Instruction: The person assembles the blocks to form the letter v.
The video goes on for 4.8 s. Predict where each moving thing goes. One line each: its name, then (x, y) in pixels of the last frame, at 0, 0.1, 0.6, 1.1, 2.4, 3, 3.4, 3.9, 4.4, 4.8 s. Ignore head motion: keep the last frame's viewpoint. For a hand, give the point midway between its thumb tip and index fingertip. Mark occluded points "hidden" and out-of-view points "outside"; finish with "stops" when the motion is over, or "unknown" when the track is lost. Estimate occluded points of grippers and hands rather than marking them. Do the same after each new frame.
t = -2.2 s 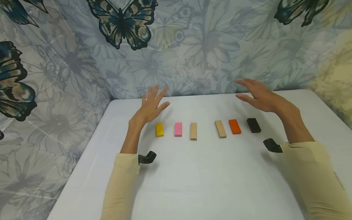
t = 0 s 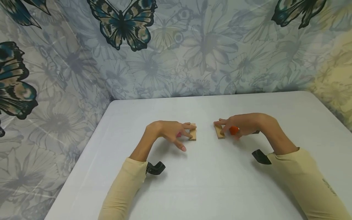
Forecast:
plain wooden block: (219, 130) (218, 130) (214, 132) (210, 132) stops
left hand: (194, 145) (196, 144) (199, 145) (200, 145) (202, 144) stops
right hand: (231, 139) (229, 138) (226, 143) (222, 145) (222, 145) (222, 145) (222, 144) (222, 142) (221, 144) (224, 140)

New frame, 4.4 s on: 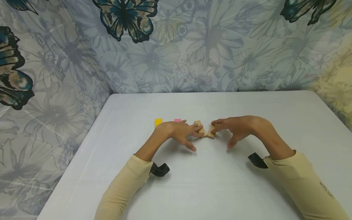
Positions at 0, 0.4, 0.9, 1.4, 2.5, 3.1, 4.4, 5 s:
right hand: (223, 142) (227, 138) (239, 126) (238, 127) (224, 143) (223, 138) (238, 128) (236, 129)

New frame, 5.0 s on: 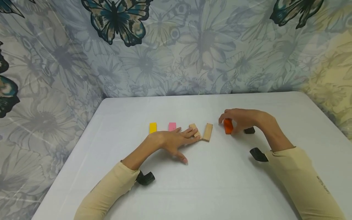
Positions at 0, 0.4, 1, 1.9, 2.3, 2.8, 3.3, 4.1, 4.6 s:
orange block: (228, 126) (224, 114) (216, 109) (213, 117) stops
right hand: (230, 131) (227, 119) (220, 114) (217, 120) stops

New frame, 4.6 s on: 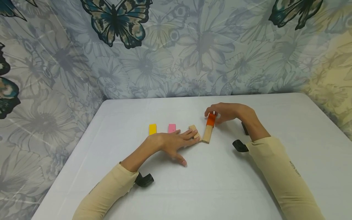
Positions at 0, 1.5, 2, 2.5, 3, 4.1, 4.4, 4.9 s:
black block: (245, 128) (247, 127) (248, 125) (239, 114) (219, 102) (214, 109) stops
right hand: (216, 121) (253, 127) (254, 125) (242, 116) (222, 104) (219, 111) (219, 114) (218, 114)

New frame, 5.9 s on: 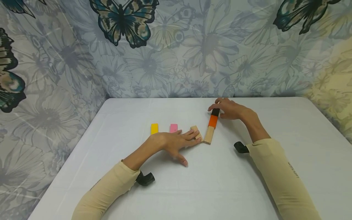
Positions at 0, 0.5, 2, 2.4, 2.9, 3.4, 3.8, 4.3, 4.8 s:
right hand: (220, 114) (221, 116) (222, 126) stops

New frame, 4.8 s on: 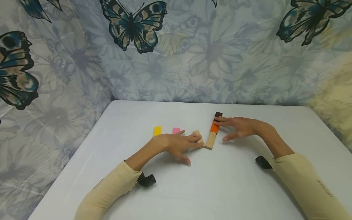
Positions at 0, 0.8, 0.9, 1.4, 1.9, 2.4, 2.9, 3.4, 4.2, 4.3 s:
pink block: (176, 131) (176, 135) (176, 135) (177, 134) (184, 127) (192, 120) (194, 120) (193, 123) stops
left hand: (203, 154) (183, 138) (182, 139) (183, 138) (191, 129) (198, 122) (201, 122) (199, 123) (200, 126) (200, 126)

